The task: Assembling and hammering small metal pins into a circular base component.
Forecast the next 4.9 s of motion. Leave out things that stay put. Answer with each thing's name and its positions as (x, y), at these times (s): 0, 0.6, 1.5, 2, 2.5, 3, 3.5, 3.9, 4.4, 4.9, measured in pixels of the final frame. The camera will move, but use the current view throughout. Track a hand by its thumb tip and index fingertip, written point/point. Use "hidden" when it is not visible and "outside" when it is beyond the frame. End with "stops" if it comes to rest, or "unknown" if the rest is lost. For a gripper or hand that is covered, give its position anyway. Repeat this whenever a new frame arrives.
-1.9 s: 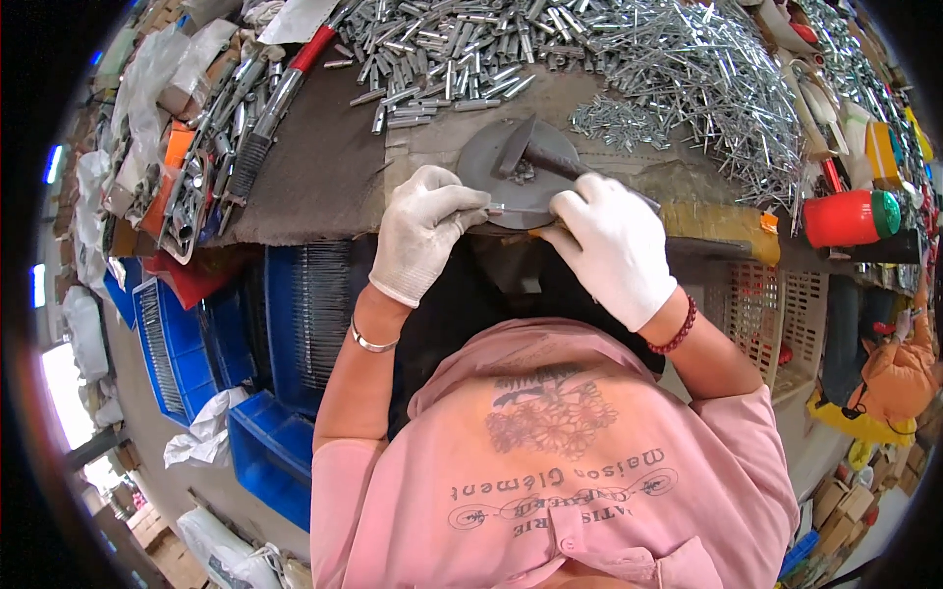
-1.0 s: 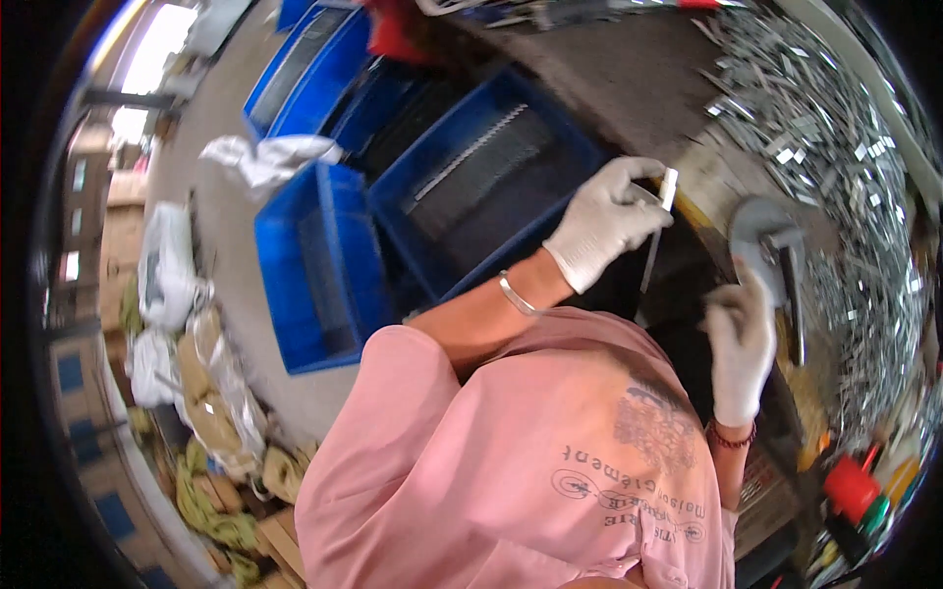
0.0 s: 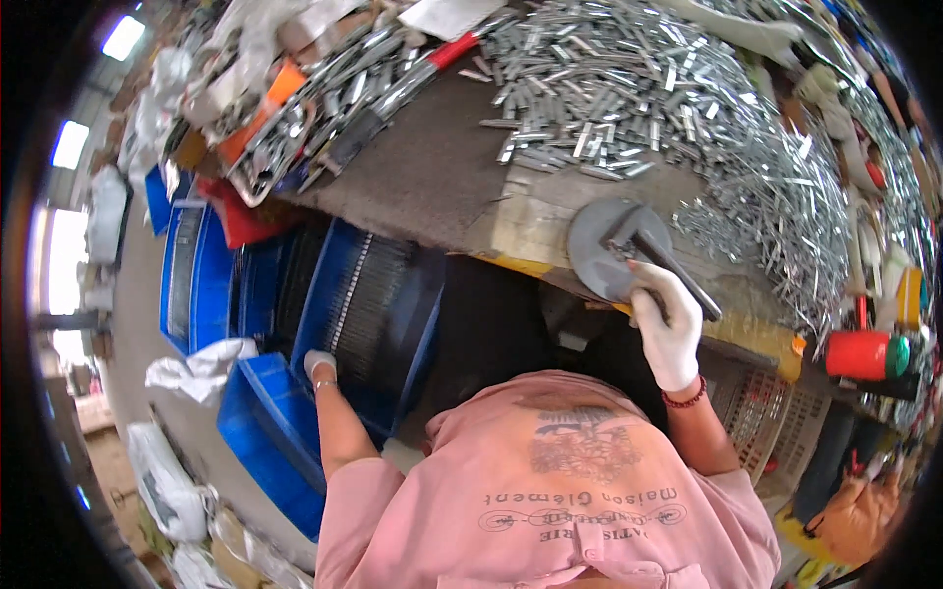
cylindrical metal socket: hidden hidden (573, 249) (577, 257) (578, 262) (585, 267) (587, 268) stops
thin metal rod: hidden hidden hidden (614, 274) (609, 271) (619, 276) (630, 280) (632, 281) (616, 277) hidden
left hand: (319, 353)/(319, 354) (569, 174)/(576, 165) (575, 260)/(578, 247) (580, 269)/(582, 253) (577, 274)/(582, 262) (578, 276)/(584, 264) (581, 276)/(584, 264) stops
right hand: (637, 295)/(630, 271) (620, 316)/(617, 295) (772, 304)/(775, 306) (636, 285)/(636, 282) (632, 283)/(628, 278) (623, 290)/(622, 288) (719, 262)/(720, 257) (714, 259)/(714, 250) (633, 273)/(631, 239) (617, 277)/(611, 233)

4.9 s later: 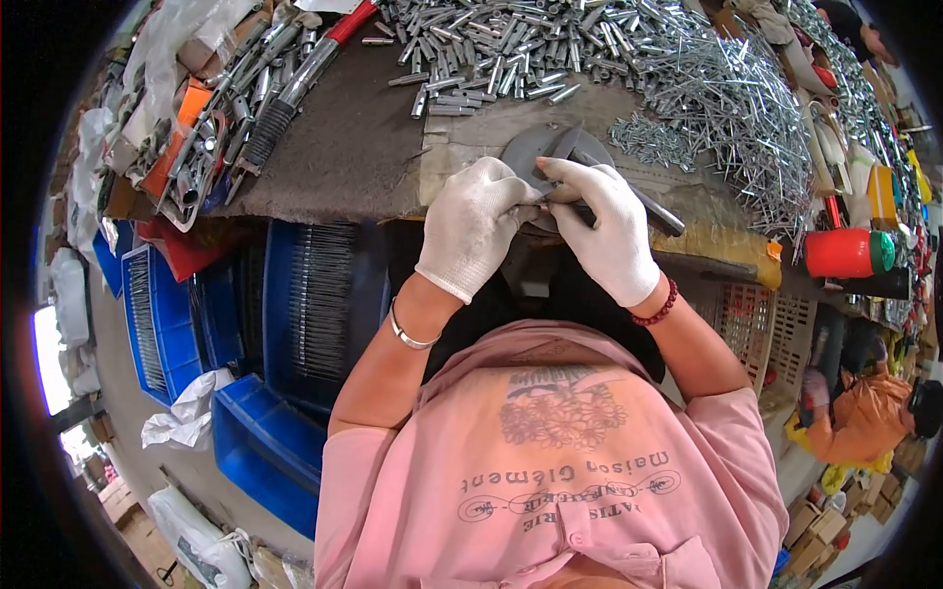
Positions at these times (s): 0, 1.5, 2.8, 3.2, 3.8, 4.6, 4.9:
left hand: (527, 212)/(529, 200) (514, 228)/(502, 186) (295, 366)/(293, 365) (296, 358)/(297, 361) (248, 285)/(250, 284) (468, 112)/(461, 93) (412, 137)/(409, 122)
right hand: (561, 208)/(544, 163) (561, 279)/(559, 262) (619, 204)/(605, 170) (604, 222)/(591, 192) (576, 239)/(564, 215) (539, 251)/(536, 232) (592, 269)/(595, 255)

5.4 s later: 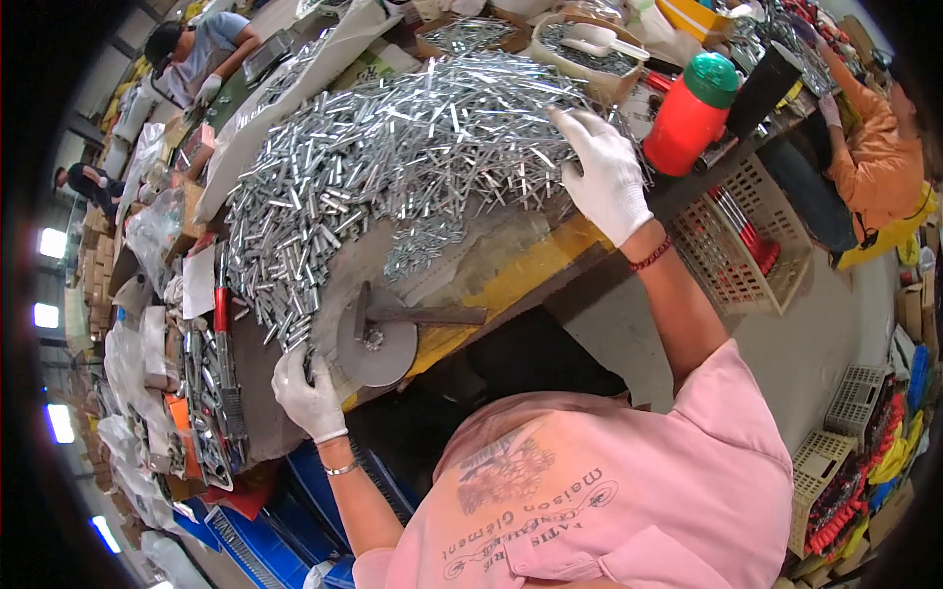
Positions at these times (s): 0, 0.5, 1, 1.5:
bunch of thin metal rods: (557, 130) (516, 162) (489, 217) (488, 237)
right hand: (580, 149)/(566, 113) (553, 187)/(517, 162) (526, 236)/(496, 220) (556, 194)/(553, 176)

